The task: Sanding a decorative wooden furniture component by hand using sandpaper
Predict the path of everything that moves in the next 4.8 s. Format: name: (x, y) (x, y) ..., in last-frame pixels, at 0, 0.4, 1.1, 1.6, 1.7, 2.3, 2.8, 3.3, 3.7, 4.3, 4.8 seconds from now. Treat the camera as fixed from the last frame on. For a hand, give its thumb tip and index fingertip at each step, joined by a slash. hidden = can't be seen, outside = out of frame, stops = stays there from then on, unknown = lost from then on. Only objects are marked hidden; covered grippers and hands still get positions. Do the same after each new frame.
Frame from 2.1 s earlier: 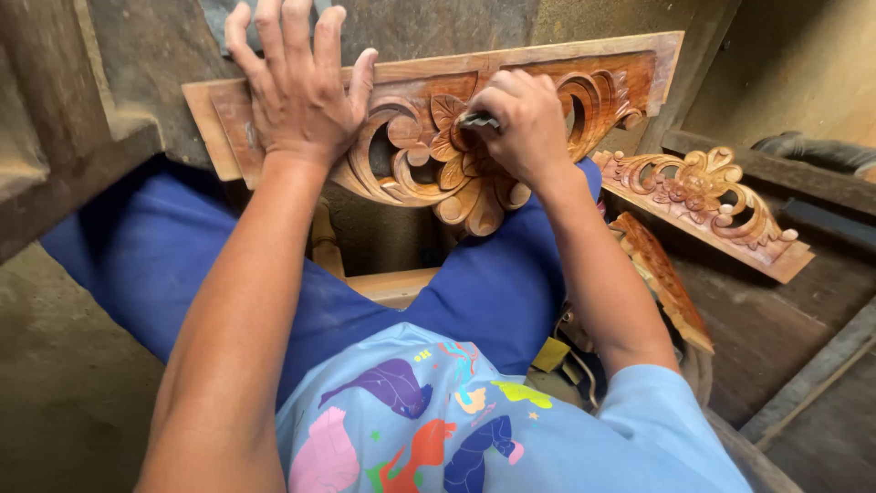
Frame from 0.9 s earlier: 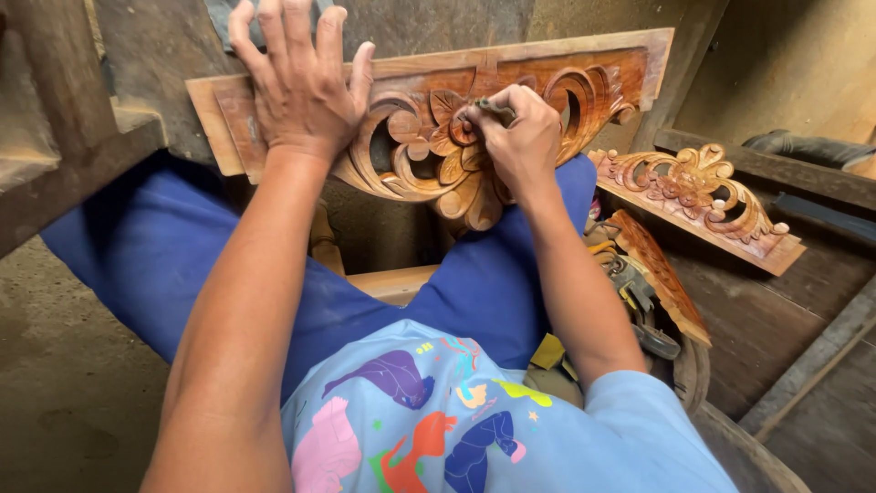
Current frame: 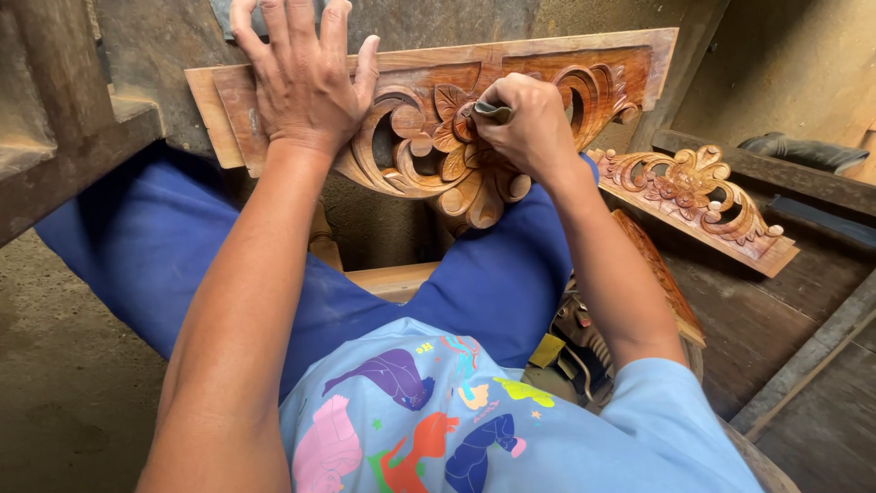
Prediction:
small folded piece of sandpaper: (491, 111) (525, 89) (492, 154) (514, 147) (504, 138) (461, 146) (455, 138) (457, 153) (454, 158) (464, 155) (446, 151)
left hand: (366, 35)/(336, 4) (365, 36)/(334, 9) (358, 34)/(328, 7) (362, 39)/(333, 16) (364, 39)/(331, 13) (359, 36)/(329, 19) (358, 35)/(330, 5) (355, 37)/(329, 28) stops
right hand: (480, 115)/(486, 109) (507, 68)/(511, 68) (481, 127)/(488, 136) (493, 139)/(505, 132) (494, 116)/(499, 117) (455, 146)/(455, 117) (457, 142)/(457, 113) (457, 147)/(453, 122) (452, 147)/(450, 122) (462, 144)/(459, 115) (451, 140)/(443, 110)

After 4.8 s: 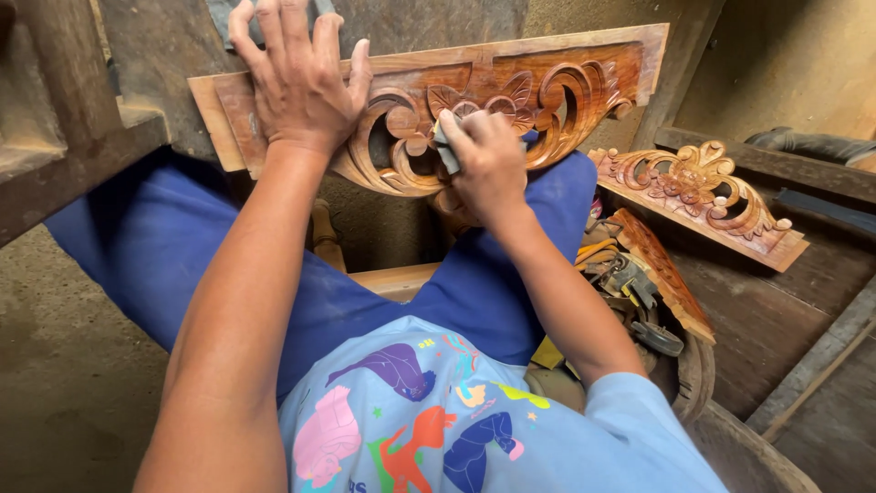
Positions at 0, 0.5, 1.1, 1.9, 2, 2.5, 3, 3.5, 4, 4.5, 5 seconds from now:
small folded piece of sandpaper: (446, 149) (473, 164) (481, 155) (478, 138) (483, 163) (480, 142) (497, 149) (510, 153) (532, 134) (524, 106) (503, 99)
right hand: (451, 139)/(443, 109) (474, 155)/(468, 129) (482, 152)/(475, 134) (475, 128)/(484, 102) (494, 159)/(482, 137) (488, 133)/(486, 116) (493, 131)/(497, 122) (509, 139)/(505, 126) (531, 115)/(534, 117) (502, 111)/(516, 112) (512, 83)/(513, 91)

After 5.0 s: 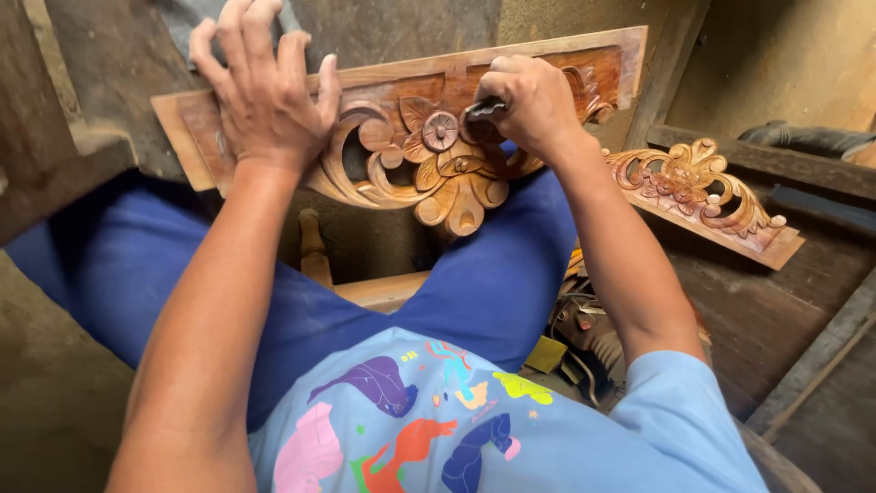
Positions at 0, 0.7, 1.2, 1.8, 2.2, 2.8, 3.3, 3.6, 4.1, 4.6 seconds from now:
carved wooden panel with two round flowers: (418, 122) (414, 123) (412, 125) (407, 121) (406, 123) (460, 153) (460, 153) (416, 154) (393, 120) (391, 109)
small folded piece of sandpaper: (482, 111) (498, 134) (499, 135) (495, 114) (481, 139) (506, 146) (512, 171) (502, 169) (426, 117) (413, 141)
left hand: (329, 58)/(301, 44) (326, 57)/(298, 45) (325, 60)/(297, 52) (308, 50)/(286, 38) (324, 92)/(317, 76) (425, 371)/(455, 329) (374, 319)/(374, 301) (297, 193)/(296, 186) (257, 47)/(249, 43) (260, 37)/(254, 40)
right hand: (490, 95)/(491, 103) (480, 133)/(499, 144) (483, 128)/(501, 136) (473, 122)/(491, 123) (474, 137)/(483, 142) (493, 145)/(508, 140) (498, 174)/(510, 164) (491, 157)/(497, 150) (405, 121)/(415, 116) (393, 141)/(412, 143)

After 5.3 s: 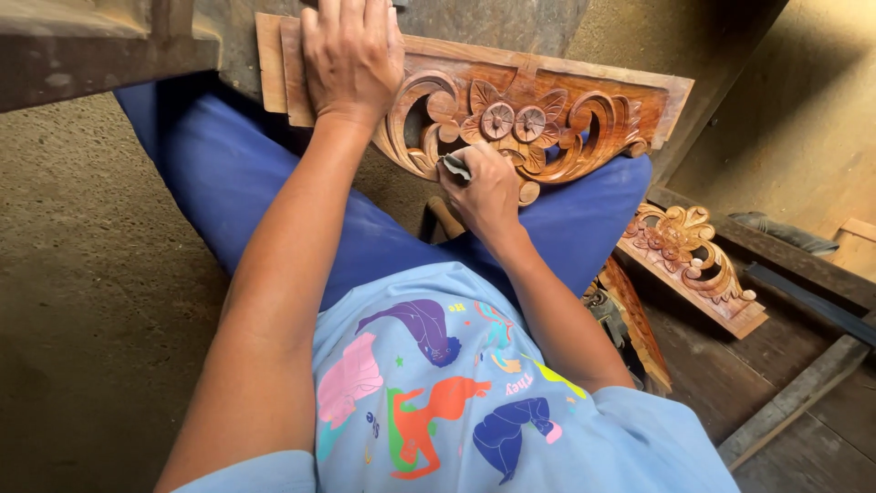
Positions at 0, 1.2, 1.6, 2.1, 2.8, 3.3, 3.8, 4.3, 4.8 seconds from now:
carved wooden panel with two round flowers: (475, 107) (479, 112) (476, 118) (476, 119) (471, 123) (474, 124) (475, 122) (453, 121) (467, 98)
small folded piece of sandpaper: (456, 167) (463, 182) (478, 209) (474, 208) (458, 206) (490, 201) (473, 202) (489, 207) (464, 175)
left hand: (383, 11)/(378, 2) (390, 22)/(383, 16) (386, 29)/(379, 16) (382, 32)/(378, 40) (374, 32)/(370, 34) (377, 30)/(376, 36) (377, 31)/(371, 39) (382, 190)/(403, 95) (381, 175)/(396, 71)
right hand: (439, 166)/(454, 169) (460, 170)/(459, 155) (477, 212)/(473, 187) (463, 201)/(472, 188) (464, 207)/(456, 192) (485, 192)/(485, 179) (474, 199)/(482, 177) (484, 200)/(488, 197) (462, 185)/(465, 168)

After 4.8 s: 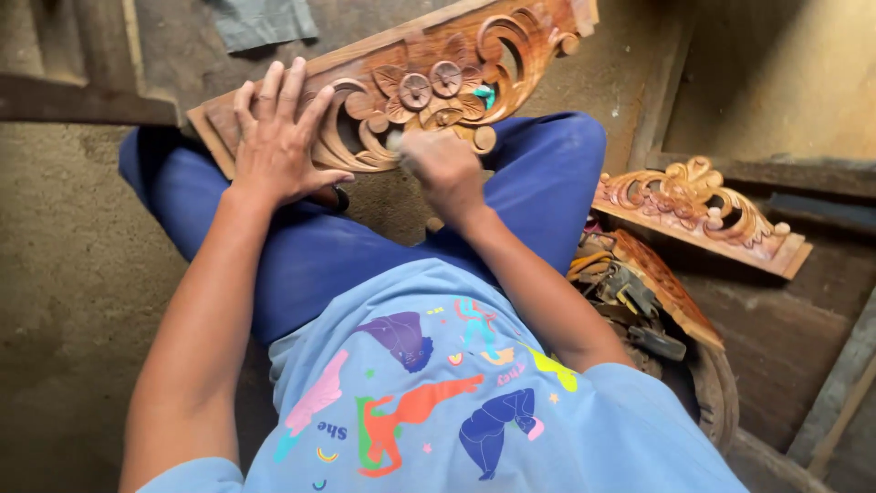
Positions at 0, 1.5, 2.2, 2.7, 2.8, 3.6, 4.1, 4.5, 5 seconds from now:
small folded piece of sandpaper: (401, 148) (383, 155) (383, 169) (409, 164) (406, 164) (359, 132) (395, 151) (393, 137) (425, 170)
left hand: (345, 176)/(328, 83) (309, 71)/(293, 66) (308, 73)/(295, 71) (305, 68)/(292, 74) (306, 70)/(291, 73) (303, 67)/(283, 68) (303, 63)/(283, 67) (304, 66)/(287, 66) (259, 87)/(265, 91)
right hand: (403, 158)/(399, 141) (388, 171)/(374, 147) (396, 177)/(375, 145) (408, 188)/(384, 164) (406, 196)/(401, 158) (364, 141)/(355, 130) (409, 154)/(400, 149) (408, 148)/(380, 113) (433, 147)/(427, 135)

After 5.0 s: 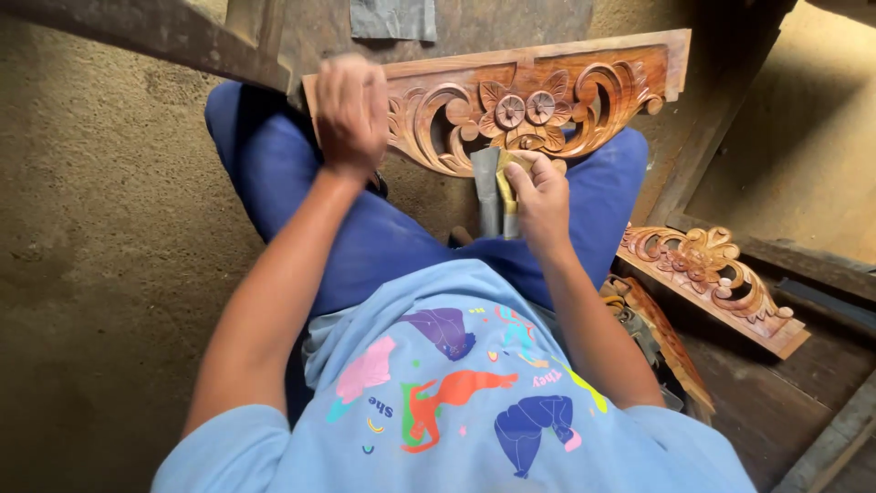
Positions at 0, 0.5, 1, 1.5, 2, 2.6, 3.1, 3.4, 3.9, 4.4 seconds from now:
carved wooden panel with two round flowers: (497, 105) (509, 88) (515, 74) (515, 74) (508, 64) (502, 40) (501, 53) (514, 71) (513, 78) (510, 85)
small folded piece of sandpaper: (497, 189) (465, 185) (432, 173) (380, 185) (312, 81) (296, 39) (353, 41) (357, 53) (344, 104) (332, 156)
left hand: (375, 74)/(376, 80) (399, 141)/(410, 97) (452, 190)/(433, 168) (361, 148)/(357, 151) (349, 103)/(350, 85) (353, 66)/(358, 54) (353, 53)/(354, 47) (359, 61)/(353, 46) (372, 135)/(367, 130) (394, 162)/(396, 159)
right hand: (512, 170)/(508, 157) (490, 157)/(484, 151) (414, 194)/(416, 187) (472, 123)/(470, 105) (539, 4)/(537, 3) outside outside (538, 37)/(558, 27) (563, 99)/(591, 84) (565, 96)/(586, 92)

